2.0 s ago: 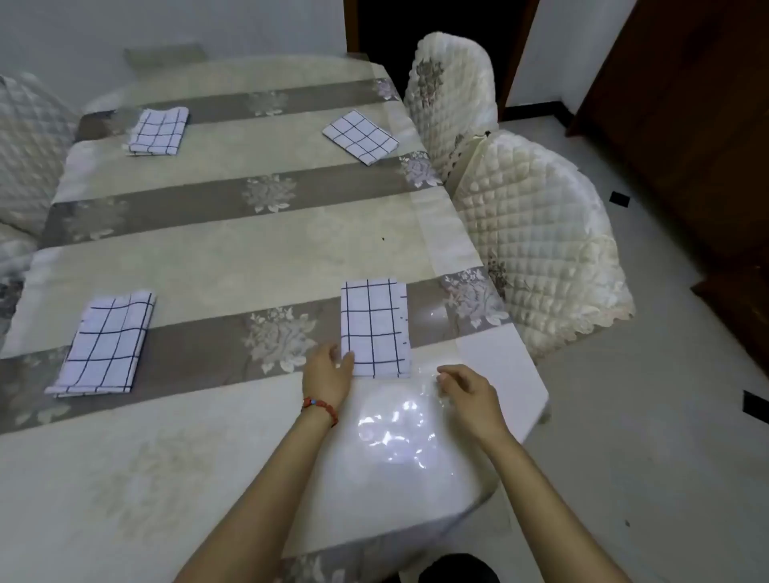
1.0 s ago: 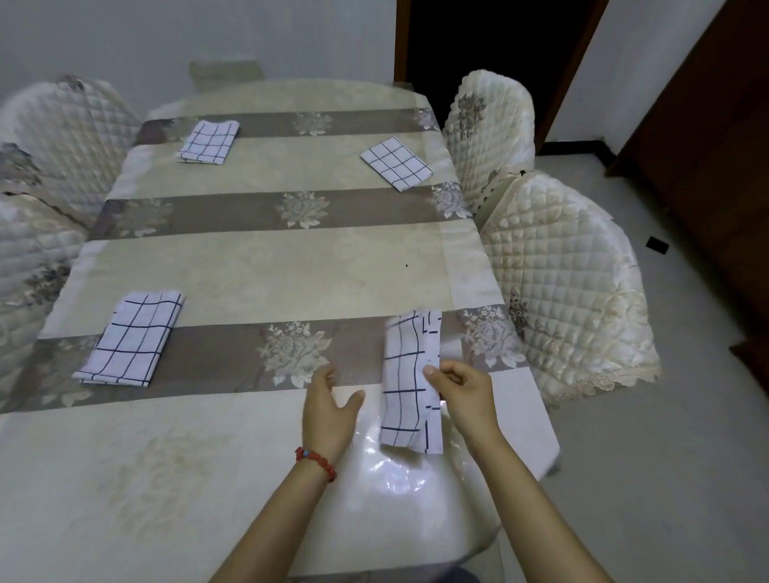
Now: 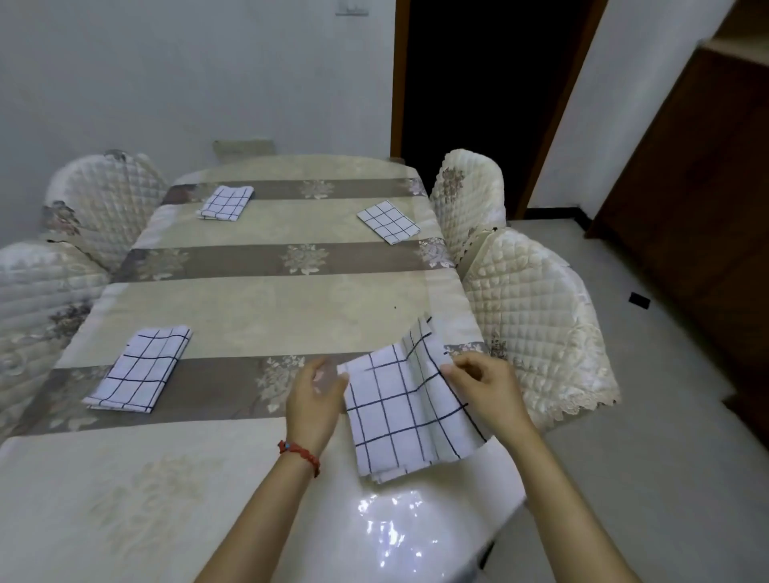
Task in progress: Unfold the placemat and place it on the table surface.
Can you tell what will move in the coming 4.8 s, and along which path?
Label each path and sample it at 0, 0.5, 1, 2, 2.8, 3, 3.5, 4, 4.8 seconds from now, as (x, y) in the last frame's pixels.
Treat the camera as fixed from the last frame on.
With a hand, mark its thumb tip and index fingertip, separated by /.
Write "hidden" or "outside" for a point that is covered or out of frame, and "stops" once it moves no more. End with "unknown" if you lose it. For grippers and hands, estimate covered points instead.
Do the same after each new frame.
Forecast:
white grid-patterned placemat: (406, 405) (449, 432) (409, 405) (404, 369) (402, 378) (403, 378) (396, 367) (435, 396) (429, 393)
left hand: (343, 372)/(329, 354) (406, 359)/(391, 381) (373, 355)/(391, 345) (336, 284)/(347, 289) (334, 308)/(344, 312) (337, 305)/(341, 305) (327, 291)/(302, 271) (442, 319)/(438, 320) (413, 321)/(426, 330)
right hand: (441, 363)/(441, 373) (416, 390)/(451, 388) (453, 347)/(451, 350) (491, 328)/(503, 349) (474, 294)/(475, 305) (461, 301)/(464, 310) (461, 307)/(473, 331) (438, 314)/(455, 328) (434, 324)/(425, 335)

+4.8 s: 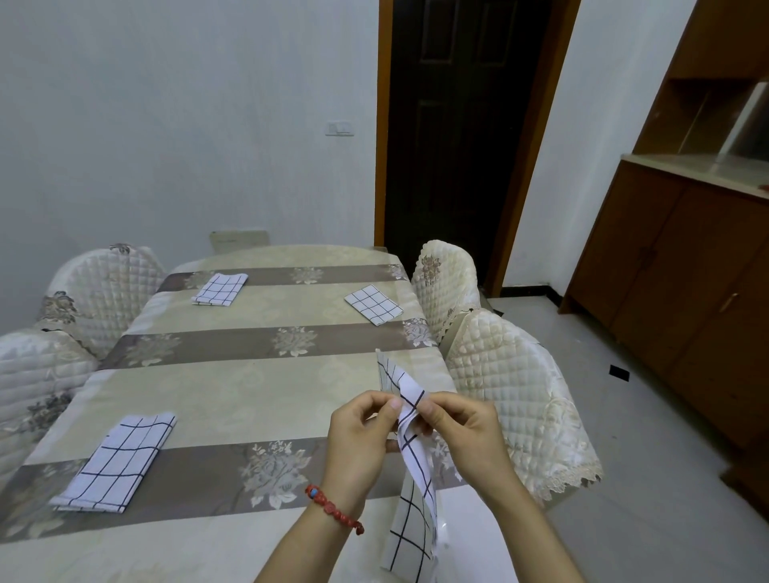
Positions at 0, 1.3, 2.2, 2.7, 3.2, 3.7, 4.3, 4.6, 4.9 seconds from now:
white grid-patterned placemat: (415, 469) (364, 424) (378, 364) (330, 381) (338, 348) (376, 373) (362, 409) (354, 421) (357, 420)
left hand: (397, 399)/(409, 406) (293, 362)/(299, 370) (235, 341)/(244, 349) (144, 398)/(153, 399) (227, 431)/(225, 432) (384, 508)/(389, 492) (429, 498)/(430, 487) (433, 518)/(425, 515) (407, 485)/(393, 488)
right hand: (416, 401)/(408, 411) (448, 351)/(445, 377) (472, 257)/(467, 267) (396, 241)/(398, 251) (389, 222)/(389, 228) (415, 276)/(420, 288) (400, 331)/(398, 333) (397, 343)/(394, 347) (375, 348)/(368, 352)

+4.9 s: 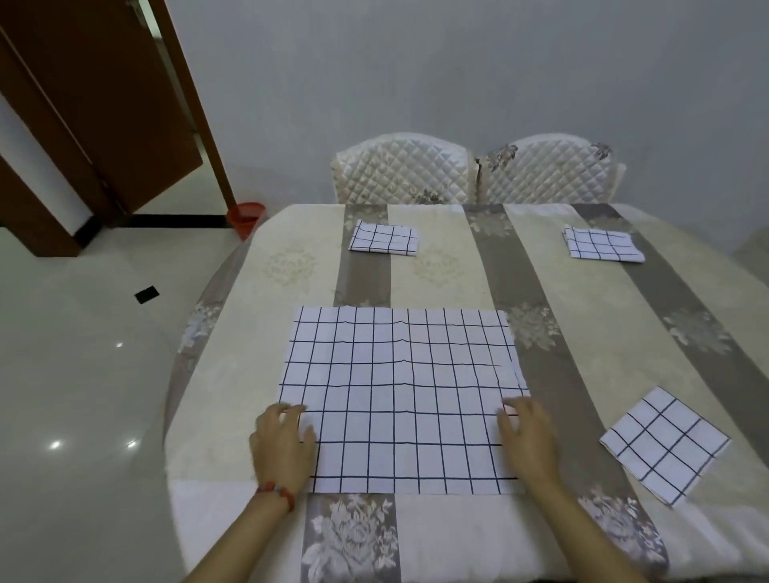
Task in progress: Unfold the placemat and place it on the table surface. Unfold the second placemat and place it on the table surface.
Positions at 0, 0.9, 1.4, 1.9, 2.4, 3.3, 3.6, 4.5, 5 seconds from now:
white grid-patterned placemat: (664, 444) (664, 444) (664, 444) (664, 444) (664, 444) (664, 444) (664, 451) outside outside
left hand: (305, 434)/(305, 417) (387, 384)/(369, 361) (381, 380)/(359, 356) (392, 360)/(382, 334) (374, 419)/(362, 394) (621, 435)/(605, 421) (619, 442)/(611, 436) outside (755, 296)/outside
right hand: (503, 409)/(500, 404) (410, 348)/(410, 331) (453, 394)/(468, 370) (474, 399)/(489, 377) (477, 400)/(492, 377) (696, 427)/(704, 411) (697, 420)/(697, 418) outside outside

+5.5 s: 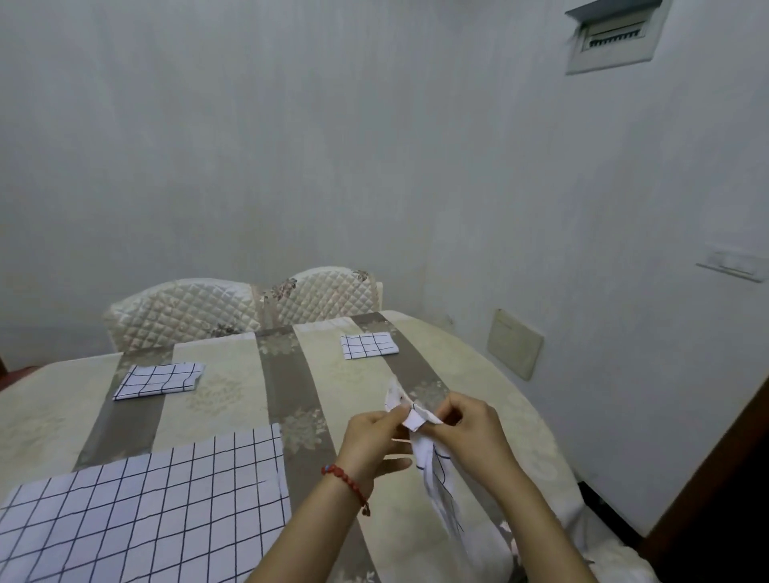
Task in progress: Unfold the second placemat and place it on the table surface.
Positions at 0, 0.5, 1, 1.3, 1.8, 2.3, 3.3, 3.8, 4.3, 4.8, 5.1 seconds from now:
white grid-patterned placemat: (439, 475) (436, 458) (451, 455) (433, 444) (489, 469) (461, 473) (402, 421) (390, 337) (408, 420) (409, 455) (403, 458)
left hand: (410, 401)/(421, 424) (364, 411)/(364, 408) (442, 359)/(429, 387) (384, 336)/(397, 345) (466, 383)/(460, 413) (451, 387)/(459, 394) (302, 359)/(305, 366) (265, 291)/(268, 291) (286, 445)/(287, 444) (318, 532)/(325, 531) (314, 539)/(319, 538)
right hand: (410, 419)/(437, 429) (478, 375)/(477, 384) (467, 402)/(472, 392) (503, 410)/(520, 423) (462, 391)/(497, 411) (454, 402)/(464, 412) (481, 328)/(481, 339) (510, 292)/(506, 291) (532, 420)/(526, 413) (531, 471)/(519, 461) (532, 477)/(517, 467)

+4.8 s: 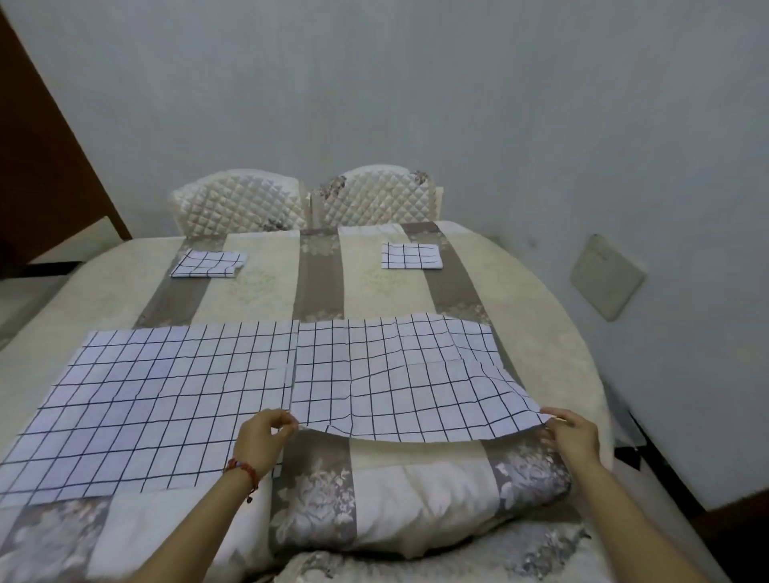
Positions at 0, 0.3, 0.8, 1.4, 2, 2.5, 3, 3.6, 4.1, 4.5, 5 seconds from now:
white grid-patterned placemat: (406, 377) (404, 380) (417, 376) (412, 382) (403, 395) (408, 392) stops
left hand: (294, 427)/(297, 428) (295, 430)/(299, 431) (315, 427)/(323, 427) (302, 432)/(307, 427) (425, 397)/(410, 386) (427, 396)/(411, 375) (427, 394)/(412, 372) (417, 388)/(394, 377) (404, 345)/(393, 328) (427, 385)/(415, 373) (426, 389)/(413, 381)
right hand: (549, 424)/(538, 411) (550, 430)/(535, 416) (566, 421)/(551, 410) (528, 401)/(522, 394) (505, 353)/(501, 350) (489, 305)/(484, 296) (434, 343)/(425, 330) (447, 353)/(442, 338) (445, 354)/(442, 338) (443, 355)/(441, 340) (446, 385)/(447, 366)

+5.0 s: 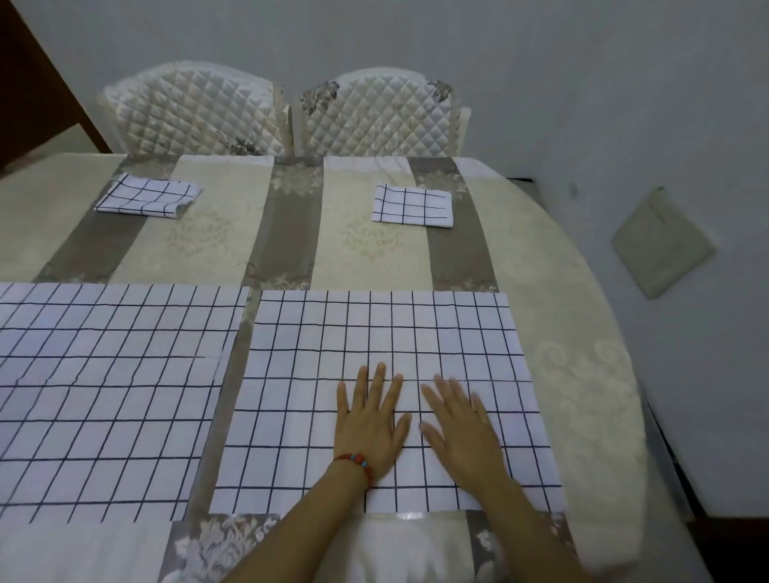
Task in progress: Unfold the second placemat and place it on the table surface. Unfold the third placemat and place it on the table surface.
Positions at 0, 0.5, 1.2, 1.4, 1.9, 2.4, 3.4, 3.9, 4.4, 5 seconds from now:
white grid-patterned placemat: (412, 206) (412, 206) (412, 206) (412, 206) (412, 206) (412, 206) (412, 206) (428, 204) (455, 147) (526, 93)
left hand: (401, 408)/(388, 387) (457, 427)/(420, 382) (710, 458)/(691, 439) (701, 406)/(692, 398) (682, 300)/(671, 296) (634, 262)/(633, 256) (393, 209)/(377, 208) (390, 211)/(388, 217) (437, 150)/(439, 150) (499, 84)/(508, 83)
right hand: (428, 411)/(435, 377) (635, 463)/(585, 403) outside outside outside (681, 210)/(664, 213) (447, 185)/(438, 185) (437, 183)/(437, 187) (465, 137)/(464, 147) (524, 89)/(534, 89)

